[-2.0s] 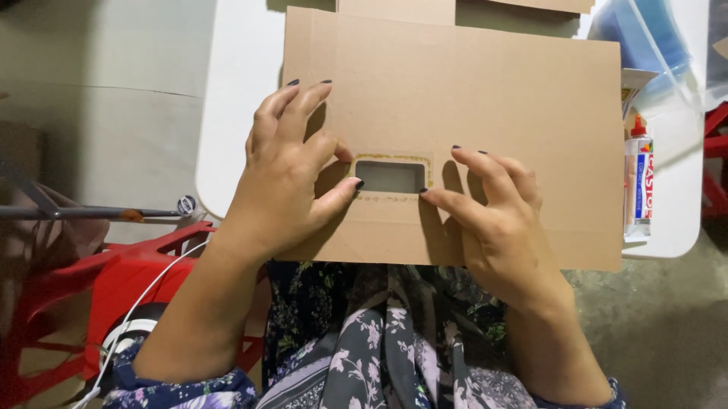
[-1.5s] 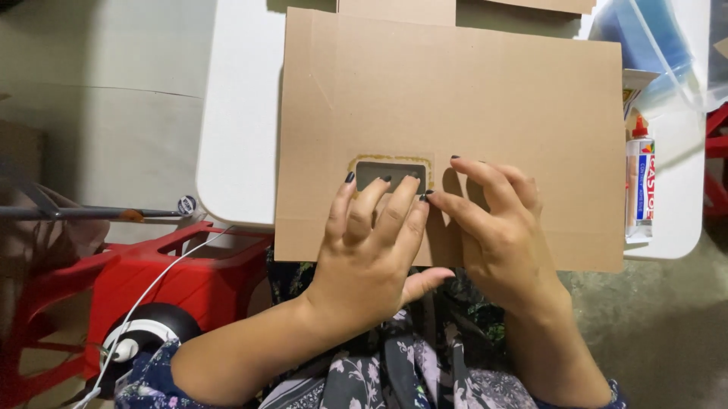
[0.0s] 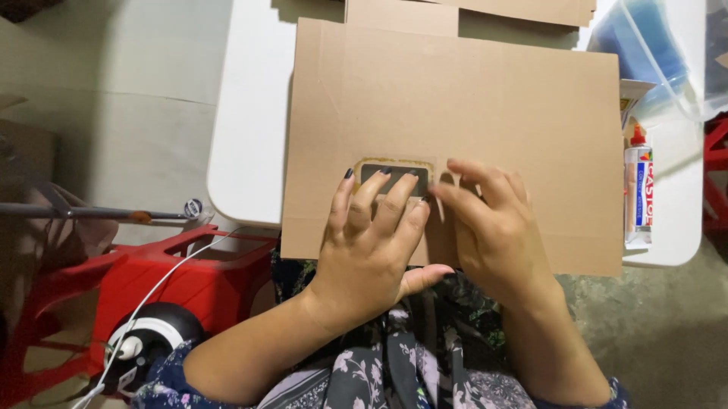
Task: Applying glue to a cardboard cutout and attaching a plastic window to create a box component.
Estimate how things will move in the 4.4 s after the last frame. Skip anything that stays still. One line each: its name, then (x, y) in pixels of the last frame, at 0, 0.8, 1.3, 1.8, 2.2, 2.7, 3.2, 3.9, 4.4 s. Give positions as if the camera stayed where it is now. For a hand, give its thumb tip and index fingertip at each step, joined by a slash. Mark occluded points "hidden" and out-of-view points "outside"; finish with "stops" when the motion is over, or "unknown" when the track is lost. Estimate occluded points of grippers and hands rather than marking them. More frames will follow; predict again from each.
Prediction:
left hand: (455, 270)/(420, 205) (384, 251)/(345, 202) (393, 247)/(352, 194) (389, 236)/(352, 189) (400, 216)/(364, 168) (460, 242)/(428, 171) (455, 292)/(427, 202) (402, 228)/(381, 187) (339, 204)/(345, 152)
right hand: (451, 201)/(437, 188) (466, 210)/(438, 206) (464, 212)/(439, 206) (464, 212)/(437, 206) (462, 213)/(438, 207) (456, 218)/(440, 204) (478, 217)/(447, 196) (453, 215)/(434, 203) (458, 212)/(430, 208)

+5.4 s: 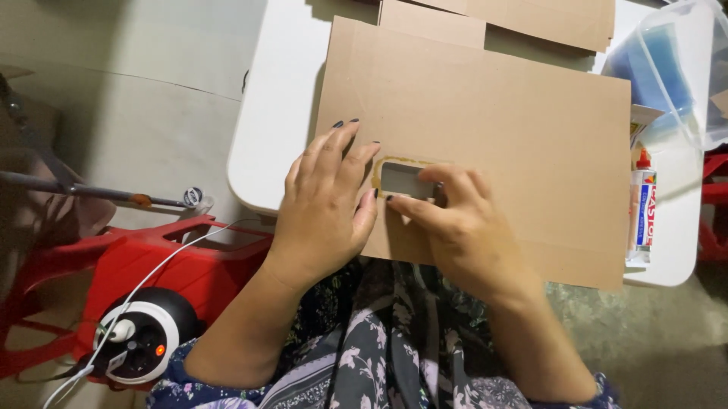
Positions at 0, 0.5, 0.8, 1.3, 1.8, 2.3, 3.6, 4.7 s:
left hand: (369, 195)/(376, 150) (357, 199)/(374, 148) (356, 196)/(372, 149) (358, 195)/(375, 155) (350, 200)/(379, 155) (353, 198)/(382, 158) (381, 195)/(387, 152) (422, 246)/(406, 201)
right hand: (420, 212)/(397, 202) (437, 232)/(425, 214) (402, 197)/(383, 176) (398, 193)/(382, 170) (487, 199)/(456, 176) (474, 214)/(455, 193) (471, 197)/(454, 184) (479, 214)/(456, 207)

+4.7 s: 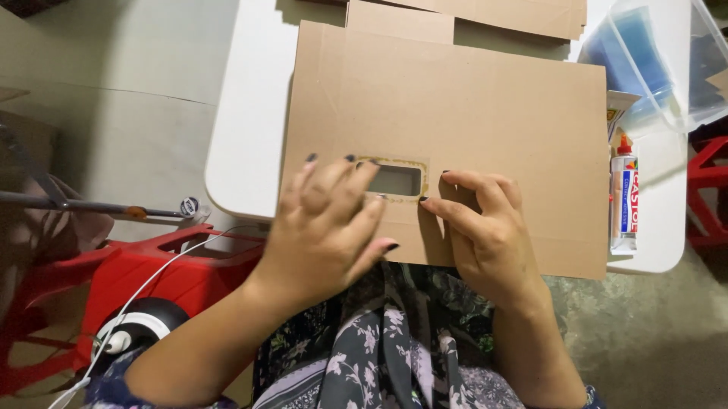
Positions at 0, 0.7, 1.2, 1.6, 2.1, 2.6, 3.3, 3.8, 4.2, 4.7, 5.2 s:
left hand: (396, 244)/(378, 199) (337, 220)/(323, 198) (360, 231)/(350, 198) (348, 193)/(343, 180) (351, 183)/(343, 183) (356, 186)/(345, 185) (352, 170)/(340, 170) (383, 155)/(372, 155) (421, 158)/(412, 157) (357, 144)/(343, 146) (425, 161)/(412, 159)

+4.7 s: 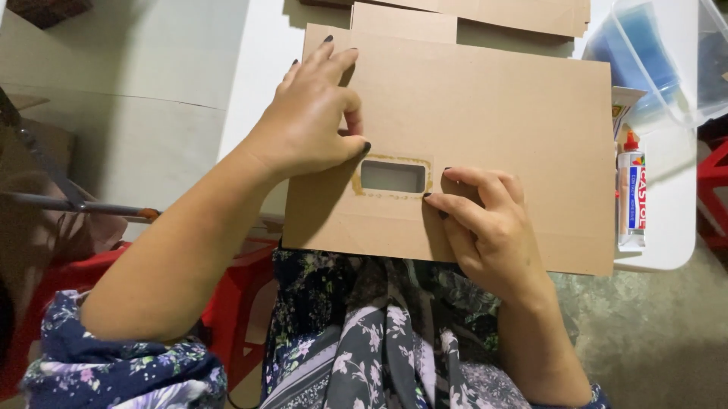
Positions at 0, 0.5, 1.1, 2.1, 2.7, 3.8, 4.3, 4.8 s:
left hand: (362, 143)/(348, 145) (429, 158)/(416, 157) (433, 163)/(418, 158) (433, 240)/(424, 201) (430, 229)/(420, 207) (330, 195)/(340, 184) (327, 196)/(340, 191) (332, 196)/(341, 194)
right hand: (449, 209)/(431, 200) (450, 208)/(431, 197) (452, 205)/(439, 193) (443, 192)/(431, 168) (442, 190)/(432, 167) (439, 213)/(418, 205) (378, 210)/(364, 198) (380, 211)/(364, 201)

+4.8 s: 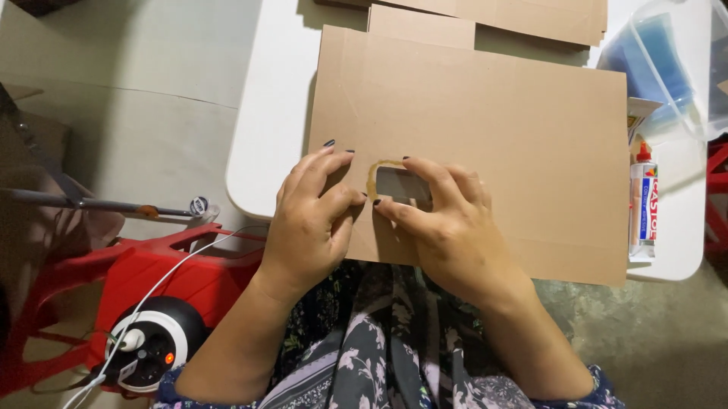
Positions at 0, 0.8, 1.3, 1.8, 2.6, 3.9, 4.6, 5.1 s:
left hand: (349, 201)/(359, 200) (353, 195)/(365, 185) (346, 203)/(368, 170) (371, 189)/(374, 155) (373, 186)/(374, 155) (360, 193)/(374, 155) (352, 192)/(364, 148) (362, 189)/(369, 150)
right hand: (398, 218)/(381, 207) (396, 196)/(379, 169) (468, 197)/(447, 167) (468, 201)/(449, 171) (478, 224)/(448, 207) (411, 222)/(399, 223) (409, 221)/(394, 224) (405, 226)/(382, 222)

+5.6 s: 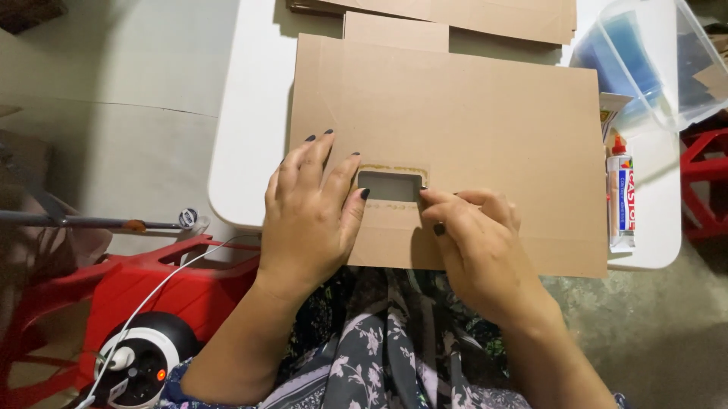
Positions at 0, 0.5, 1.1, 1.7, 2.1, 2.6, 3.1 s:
brown cardboard sheet with window: (445, 157) (445, 157) (445, 157) (445, 157) (447, 159) (472, 151) (451, 156)
left hand: (360, 195)/(356, 160) (353, 198)/(358, 160) (350, 197)/(358, 160) (324, 193)/(322, 144) (312, 196)/(283, 139) (304, 198)/(275, 140) (328, 190)/(292, 122)
right hand: (442, 229)/(428, 223) (443, 230)/(429, 224) (447, 216)/(430, 206) (572, 208)/(582, 182) (574, 226)/(606, 184) (621, 216)/(644, 202) (549, 219)/(559, 180)

